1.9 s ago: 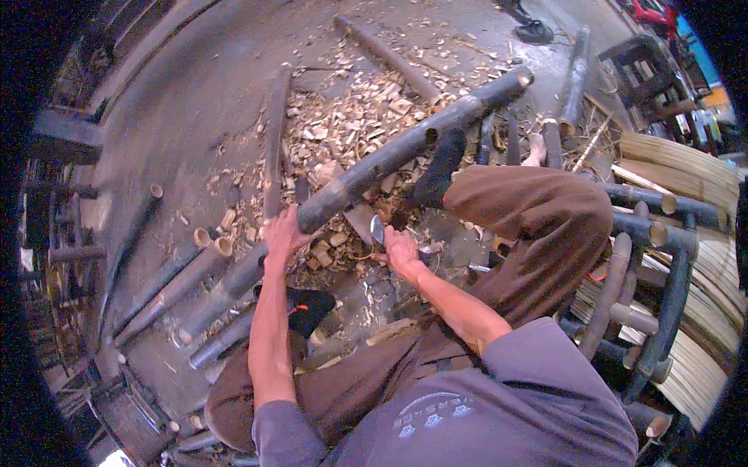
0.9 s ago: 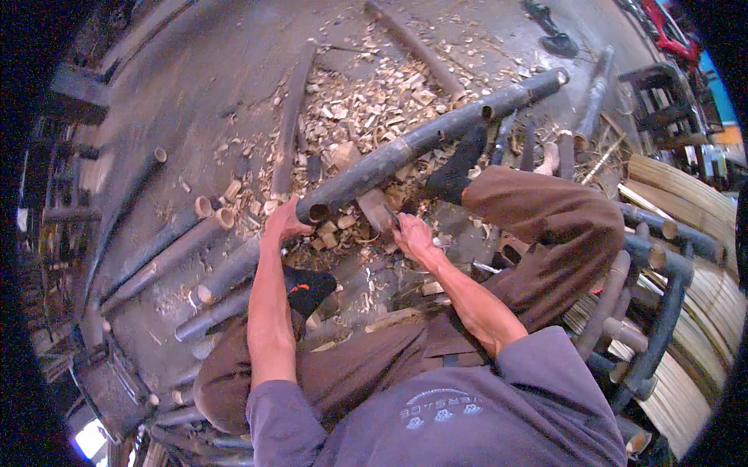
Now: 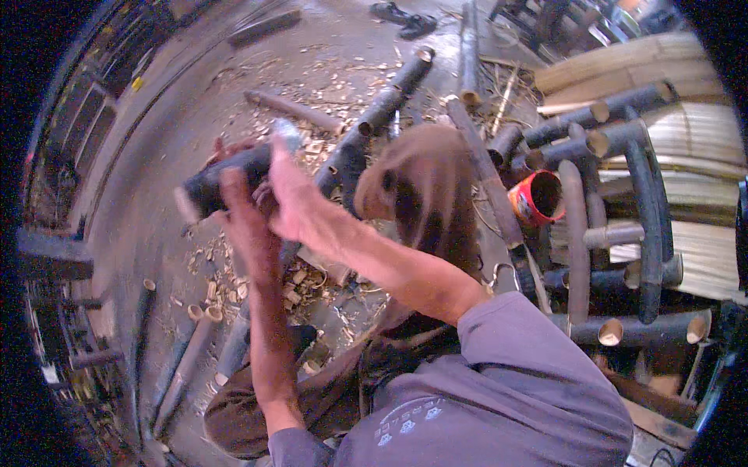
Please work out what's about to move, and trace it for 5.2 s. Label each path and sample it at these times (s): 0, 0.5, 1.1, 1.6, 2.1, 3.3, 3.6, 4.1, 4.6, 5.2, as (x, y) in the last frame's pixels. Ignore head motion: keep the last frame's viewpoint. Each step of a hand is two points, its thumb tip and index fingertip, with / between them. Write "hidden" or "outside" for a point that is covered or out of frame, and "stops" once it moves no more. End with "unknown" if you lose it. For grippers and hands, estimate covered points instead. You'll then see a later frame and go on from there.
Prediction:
carving knife with black wrapped handle: (240, 173) (225, 188) (230, 187) (316, 194) (313, 199) (292, 190) (289, 195) (297, 195) (328, 203) (309, 202)
curved wooden club mallet: (434, 142) (434, 142) (434, 142) (445, 10) (273, 115) outside (259, 118) (269, 165) (307, 141) (308, 148)
left hand: (224, 176)/(222, 152) (224, 172)/(224, 179) (249, 171)/(238, 175) (337, 186)/(312, 179) (331, 194)/(305, 187) (302, 184)/(282, 183) (299, 192)/(282, 194) (304, 188)/(286, 191) (342, 196)/(316, 196) (325, 197)/(304, 194)
right hand: (264, 143)/(233, 161) (468, 123)/(458, 126) (443, 164)/(462, 154) (505, 38)/(496, 48) (370, 140)/(378, 123) (294, 15)/(291, 3) (293, 93)/(300, 67) (320, 185)/(320, 142) (361, 178)/(378, 134) (369, 177)/(370, 141)

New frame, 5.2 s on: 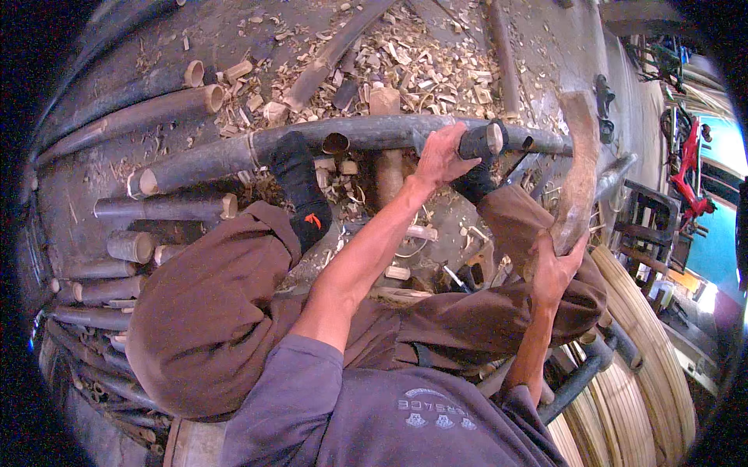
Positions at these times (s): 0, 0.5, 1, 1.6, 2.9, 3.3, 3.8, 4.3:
carving knife with black wrapped handle: (460, 144) (458, 126) (457, 123) (461, 124) (455, 194) (468, 152) (464, 149) (453, 136)
curved wooden club mallet: (579, 181) (707, 206) (635, 114) (728, 192) (551, 186) (552, 187) (551, 187) (561, 190)
left hand: (476, 161)/(469, 136) (474, 137)/(463, 114) (469, 137)/(458, 116) (469, 136)/(457, 116) (458, 190)/(463, 171) (479, 167)/(474, 141) (475, 164)/(471, 139) (466, 145)/(455, 120)
right hand: (547, 231)/(576, 217) (659, 213)/(681, 218) (613, 151)/(629, 144) (674, 175)/(681, 174) (523, 238)/(549, 219) (524, 240)/(550, 221) (524, 239)/(550, 221) (518, 196)/(548, 174)

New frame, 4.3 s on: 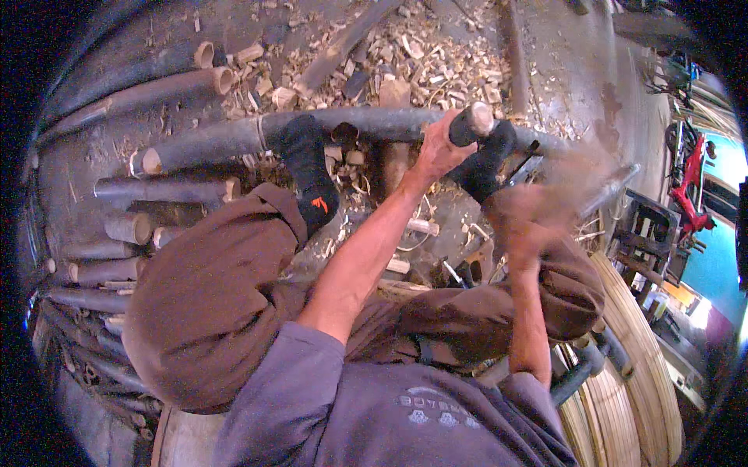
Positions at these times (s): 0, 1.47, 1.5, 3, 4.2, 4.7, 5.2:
carving knife with black wrapped handle: (458, 131) (498, 161) (495, 150) (436, 89) (406, 83) (454, 43) (511, 152)
curved wooden club mallet: (563, 189) (609, 199) (609, 195) (535, 68) (414, 55) (453, 212) (435, 226)
left hand: (471, 140)/(461, 115) (501, 179)/(500, 157) (501, 170)/(498, 147) (462, 105)/(450, 92) (433, 81)/(423, 76) (473, 67)/(468, 44) (473, 115)/(508, 83)
right hand: (521, 193)/(551, 173) (587, 225)/(606, 217) (588, 225)/(605, 217) (535, 108)/(556, 88) (452, 72)/(467, 48) (463, 259)/(486, 233) (496, 175)/(506, 162)

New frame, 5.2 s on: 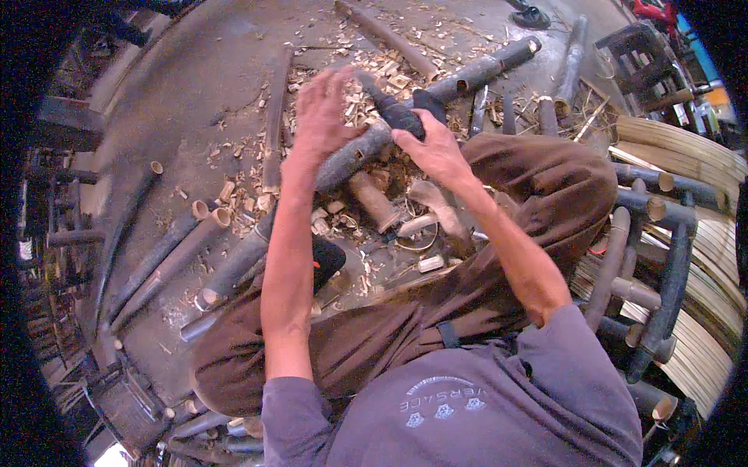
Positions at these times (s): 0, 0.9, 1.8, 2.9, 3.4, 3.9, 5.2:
carving knife with black wrapped handle: (397, 114) (362, 205) (339, 204) (377, 167) (370, 172) (371, 169) (360, 196)
left hand: (358, 117)/(348, 78) (334, 196)/(315, 167) (326, 191)/(319, 172) (339, 195)/(319, 171) (341, 193)/(321, 174) (341, 193)/(321, 172) (340, 193)/(321, 164)
right hand: (398, 140)/(408, 123) (371, 172)/(362, 177) (358, 173)/(348, 176) (364, 163)/(373, 167) (361, 166)/(369, 165) (363, 164)/(373, 170) (362, 165)/(354, 176)

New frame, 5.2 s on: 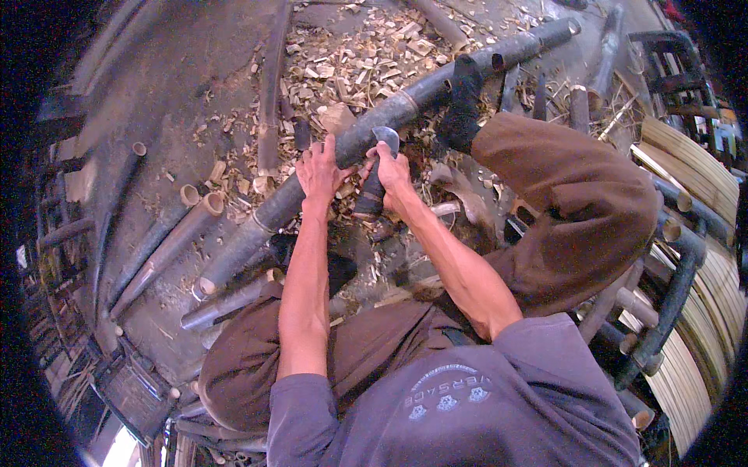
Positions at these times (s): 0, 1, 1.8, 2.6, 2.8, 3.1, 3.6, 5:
long dark bamboo pole with cut holes: (376, 124) (379, 121) (372, 116) (379, 121) (374, 123) (382, 118) (370, 120) (425, 95)
carving knife with black wrapped handle: (375, 179) (378, 178) (386, 140) (386, 151) (382, 146) (402, 148) (390, 193) (417, 180)
left hand: (350, 170)/(329, 138) (350, 169)/(330, 137) (344, 168)/(328, 132) (348, 169)/(331, 137) (348, 171)/(328, 140) (351, 168)/(332, 135) (280, 224)/(262, 192) (349, 172)/(329, 145)
right hand: (379, 143)/(369, 155) (378, 142)/(370, 156) (378, 144)/(388, 148) (381, 153)/(391, 151) (380, 152)/(388, 150) (386, 150)/(392, 147) (378, 211)/(398, 183) (403, 180)/(410, 170)

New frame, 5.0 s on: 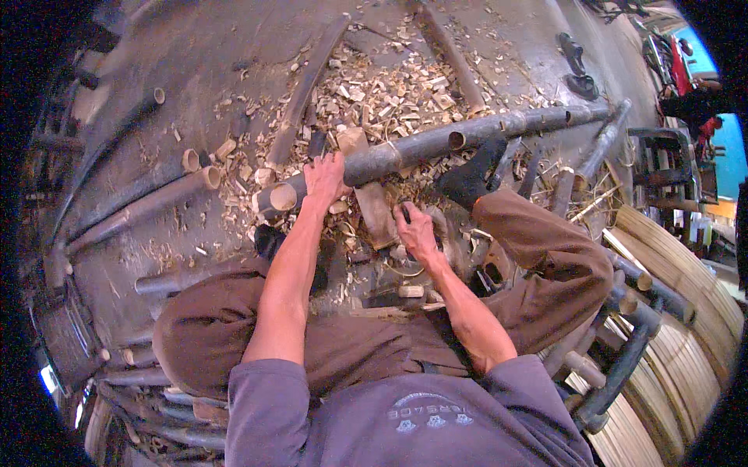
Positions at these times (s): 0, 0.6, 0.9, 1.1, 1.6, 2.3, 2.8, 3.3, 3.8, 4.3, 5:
long dark bamboo pole with cut holes: (430, 144) (450, 113) (463, 111) (460, 111) (439, 131) (427, 144) stops
carving knife with black wrapped handle: (407, 215) (652, 270) (591, 306) (561, 295) (566, 293) (465, 94) (351, 42) (430, 155) (427, 158) (408, 131) (404, 132)
curved wooden club mallet: (442, 231) (442, 231) (442, 231) (442, 231) (442, 231) (442, 231) (449, 242) (565, 153) (551, 158) (687, 178) (502, 96)
left hand: (346, 191)/(336, 161) (323, 187)/(320, 144) (319, 173)/(314, 140) (324, 168)/(320, 140) (382, 142)/(374, 125) (475, 126)/(470, 101) (373, 36)/(354, 34) (446, 165)/(428, 141) (442, 170)/(425, 149) (424, 138)/(406, 124) (431, 137)/(411, 127)
right hand: (394, 211)/(402, 204) (665, 267)/(643, 260) (589, 301)/(594, 298) (561, 293)/(563, 295) (566, 290)/(569, 291) (543, 165)/(547, 154) (441, 267)/(455, 259) (544, 204)/(545, 194) (521, 229)/(558, 207) (692, 166)/(669, 154) (507, 114)/(519, 92)

